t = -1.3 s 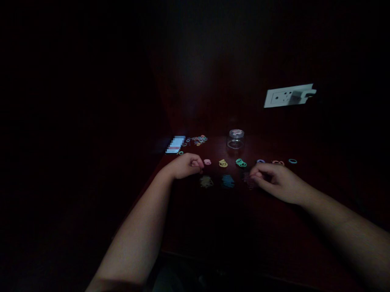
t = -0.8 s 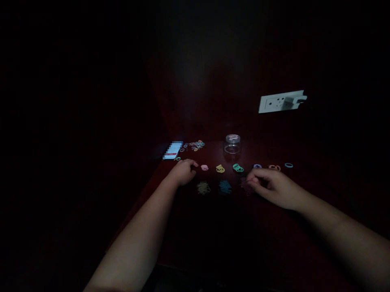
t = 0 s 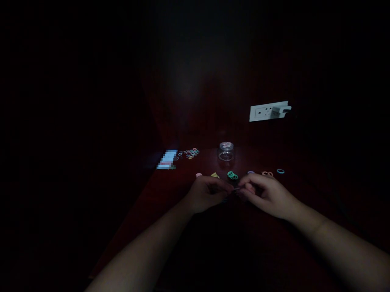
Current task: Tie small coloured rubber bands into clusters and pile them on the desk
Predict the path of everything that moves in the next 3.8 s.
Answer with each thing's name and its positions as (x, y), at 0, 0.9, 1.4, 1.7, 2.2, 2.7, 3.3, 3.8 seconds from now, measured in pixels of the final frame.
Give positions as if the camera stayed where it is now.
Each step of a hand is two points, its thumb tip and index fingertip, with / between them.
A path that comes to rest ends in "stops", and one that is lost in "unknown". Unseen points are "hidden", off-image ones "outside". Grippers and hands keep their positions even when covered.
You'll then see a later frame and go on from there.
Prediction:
right hand: (240, 191)/(241, 191) (241, 193)/(244, 197) (240, 194)/(236, 195) (241, 193)/(240, 198) (241, 194)/(241, 200) (240, 192)/(245, 199) (241, 194)/(244, 198) (240, 197)/(241, 198)

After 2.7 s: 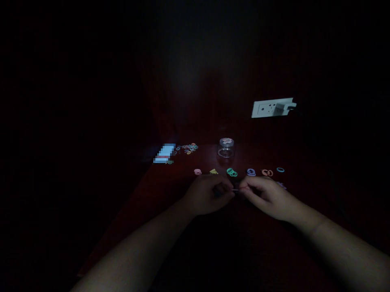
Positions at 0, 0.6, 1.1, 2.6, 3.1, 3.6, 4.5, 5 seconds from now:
thin purple rubber band: (236, 190) (236, 191) (236, 191) (240, 192) (235, 194) (277, 182) hidden hidden
left hand: (234, 194)/(233, 191) (231, 193)/(231, 193) (231, 193)/(232, 193) (232, 197)/(233, 196) (231, 196)/(230, 198) (222, 191)/(219, 194) (186, 164)/(187, 164) (190, 161)/(190, 156)
right hand: (241, 191)/(245, 198) (241, 193)/(244, 197) (240, 195)/(241, 197) (248, 195)/(249, 198) (241, 193)/(241, 199) (281, 183)/(284, 186) (271, 165)/(285, 178) (247, 179)/(242, 183)

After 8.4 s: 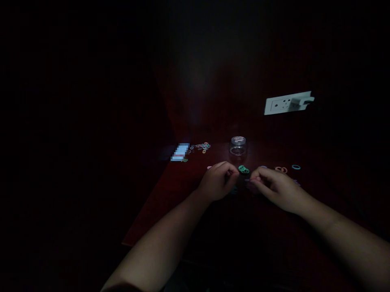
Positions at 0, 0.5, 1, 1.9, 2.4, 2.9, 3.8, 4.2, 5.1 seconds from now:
left hand: (239, 175)/(238, 177) (240, 178)/(240, 181) (244, 180)/(242, 182) (246, 184)/(243, 184) (244, 184)/(241, 184) (242, 183)/(241, 182) stops

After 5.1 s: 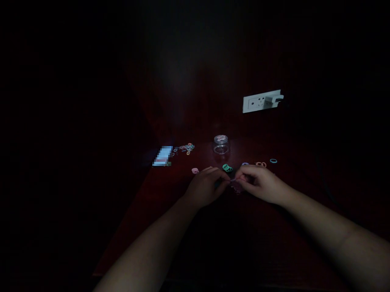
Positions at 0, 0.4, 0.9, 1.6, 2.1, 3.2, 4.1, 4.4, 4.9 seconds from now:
thin purple rubber band: (232, 181) (232, 180) (233, 186) (236, 184) (234, 182) (233, 173) (230, 175) (229, 179) (230, 180)
left hand: (228, 182)/(229, 182) (227, 181)/(228, 182) (229, 188)/(229, 188) (230, 188)/(232, 189) (230, 184)/(231, 185) (230, 176)/(228, 177) (223, 182)/(226, 171) (227, 181)/(228, 177) (226, 182)/(225, 182)
right hand: (237, 182)/(239, 185) (238, 181)/(239, 185) (236, 183)/(238, 186) (240, 185)/(239, 188) (238, 182)/(237, 185) (235, 174)/(234, 176) (234, 176)/(232, 179) (230, 180)/(230, 183) (233, 180)/(233, 183)

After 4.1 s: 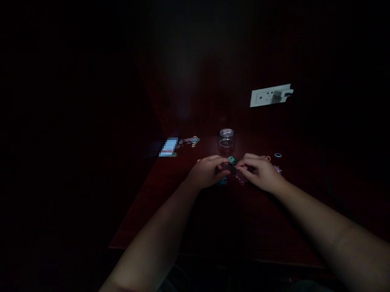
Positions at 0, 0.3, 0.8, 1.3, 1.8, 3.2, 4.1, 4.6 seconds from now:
thin purple rubber band: (235, 166) (234, 169) (234, 170) (235, 169) (235, 172) (275, 166) hidden hidden
left hand: (228, 172)/(231, 163) (231, 171)/(233, 167) (231, 172)/(229, 172) (229, 172)/(230, 167) (230, 174)/(230, 174) (225, 171)/(226, 171) (196, 150)/(196, 151) (189, 153)/(193, 152)
right hand: (238, 167)/(237, 169) (235, 171)/(235, 174) (238, 170)/(238, 173) (241, 170)/(240, 172) (240, 170)/(238, 173) (278, 167)/(275, 169) (283, 155)/(277, 155) (289, 153)/(287, 152)

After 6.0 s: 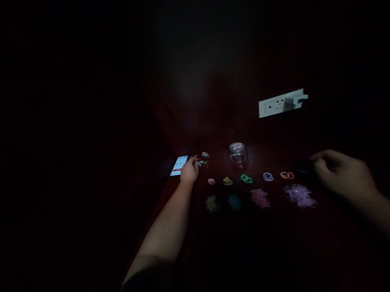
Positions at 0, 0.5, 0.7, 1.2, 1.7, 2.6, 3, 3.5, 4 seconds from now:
thin blue rubber band: hidden hidden hidden hidden hidden (206, 167) (233, 181) (238, 185) (239, 187)
left hand: (197, 165)/(198, 161) (192, 169)/(194, 165) (190, 173)/(192, 167) (192, 174)/(193, 174) (190, 172)/(191, 173) (203, 170)/(204, 169) (230, 183)/(233, 182) (233, 188)/(236, 186) (234, 190)/(235, 189)
right hand: (315, 162)/(312, 161) (313, 163)/(310, 161) (314, 163)/(311, 161) (313, 164)/(310, 161) (315, 163)/(312, 162) (308, 162)/(304, 161) (265, 185)/(258, 178) (241, 190)/(239, 186) (244, 188)/(244, 193)

